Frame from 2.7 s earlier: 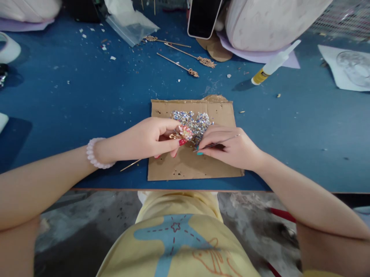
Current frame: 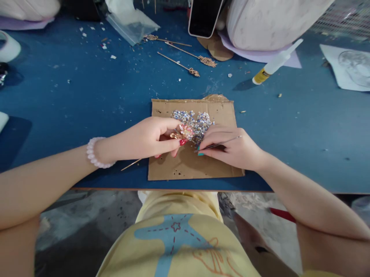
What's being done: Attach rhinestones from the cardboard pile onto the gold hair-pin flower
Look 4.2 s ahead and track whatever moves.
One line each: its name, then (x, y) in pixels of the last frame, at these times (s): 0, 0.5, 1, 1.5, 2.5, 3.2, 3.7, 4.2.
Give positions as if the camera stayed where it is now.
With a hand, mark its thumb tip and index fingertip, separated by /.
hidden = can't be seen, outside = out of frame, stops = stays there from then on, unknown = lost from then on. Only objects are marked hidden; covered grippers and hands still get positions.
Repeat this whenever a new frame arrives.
gold hairpin with pink flower: (176, 135) (176, 135) (177, 136) (179, 143) (180, 131) (217, 130) (221, 125) (217, 124)
metal tweezers: (219, 144) (221, 143) (233, 142) (237, 146) (231, 153) (231, 152) (235, 148) (233, 148)
pair of colorful decorated hairpins: (149, 5) (149, 5) (149, 5) (149, 5) (149, 5) (149, 5) outside outside
left hand: (181, 144)/(186, 143) (180, 144)/(186, 144) (179, 146)/(185, 146) (182, 152)/(188, 153) (198, 129)/(197, 134) (193, 35)/(193, 46) unknown
right hand: (198, 148)/(200, 154) (198, 148)/(201, 153) (202, 144)/(205, 149) (200, 147)/(203, 150) (199, 160)/(201, 159) (204, 157)/(195, 155) (209, 155)/(196, 155) (206, 153)/(195, 154)

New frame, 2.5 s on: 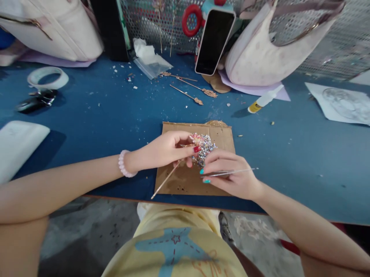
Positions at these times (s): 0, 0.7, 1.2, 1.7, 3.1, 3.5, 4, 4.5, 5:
gold hairpin with pink flower: (185, 150) (216, 152) (220, 147) (217, 146) (218, 133) (218, 132) (216, 131) (214, 137) (201, 151)
metal tweezers: (228, 173) (229, 172) (231, 169) (230, 168) (231, 145) (230, 145) (228, 146) (228, 150) (217, 180)
pair of colorful decorated hairpins: (165, 28) (165, 28) (165, 19) (165, 12) hidden hidden hidden hidden hidden
left hand: (200, 150)/(199, 153) (199, 76)/(199, 82) unknown
right hand: (201, 178)/(203, 176) (205, 175)/(198, 172) (209, 173)/(198, 172) (207, 171)/(197, 171) (208, 148)/(203, 147) (207, 149)/(202, 147) (205, 149)/(202, 148) (205, 153)/(200, 153) (197, 185)/(189, 186)

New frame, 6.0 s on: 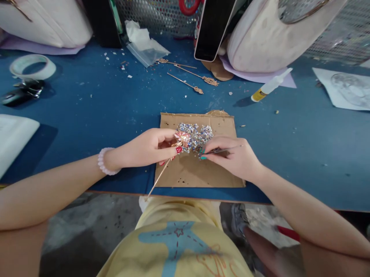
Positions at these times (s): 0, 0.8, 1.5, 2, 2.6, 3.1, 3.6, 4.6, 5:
gold hairpin with pink flower: (175, 148) (176, 144) (172, 141) (173, 141) (174, 141) (173, 141) (171, 137) stops
metal tweezers: (220, 151) (223, 142) (230, 139) (238, 134) (236, 141) (236, 142) (235, 140) (230, 136) (230, 140)
left hand: (180, 151)/(183, 151) (180, 150)/(183, 150) (181, 143)/(174, 151) (180, 145)/(174, 151) (179, 147)/(173, 152) (180, 145)/(176, 151) (179, 141)/(181, 143) stops
right hand: (202, 153)/(203, 156) (207, 144)/(205, 147) (214, 140)/(209, 140) (220, 138)/(218, 139) (222, 145)/(220, 147) (221, 145)/(221, 147) (217, 143)/(214, 144) (217, 138)/(215, 139) (216, 144)/(214, 145)

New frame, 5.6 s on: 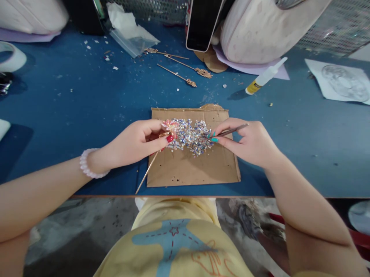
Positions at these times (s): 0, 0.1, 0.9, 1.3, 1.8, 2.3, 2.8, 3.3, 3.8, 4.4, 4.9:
gold hairpin with pink flower: (164, 135) (164, 135) (165, 135) (165, 136) (164, 136) (165, 138) (172, 153) (175, 157) (176, 160) stops
metal tweezers: (228, 132) (227, 132) (226, 129) (225, 130) (225, 130) (226, 129) (245, 152) (239, 164) (235, 171) (231, 173) (232, 175)
left hand: (171, 140)/(175, 141) (171, 140)/(176, 141) (171, 141)/(175, 141) (170, 140)/(176, 141) (172, 140)/(177, 142) (171, 142)/(176, 144) (178, 159)/(176, 162) (182, 164)/(177, 168) (184, 165)/(177, 169) (185, 170)/(178, 170) (185, 171)/(179, 171)
right hand: (215, 136)/(213, 138) (215, 136)/(212, 137) (213, 132)/(211, 135) (213, 134)/(210, 135) (212, 134)/(210, 135) (212, 134)/(210, 135) (218, 149)/(220, 155) (210, 158)/(211, 167) (206, 162)/(206, 169) (206, 164)/(204, 172) (209, 165)/(205, 174)

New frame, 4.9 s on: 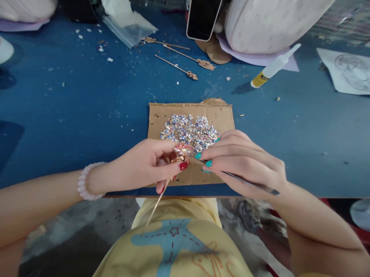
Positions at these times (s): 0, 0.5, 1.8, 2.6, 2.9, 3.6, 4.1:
metal tweezers: (236, 176) (236, 178) (242, 177) (245, 178) (244, 178) (247, 182) (241, 183)

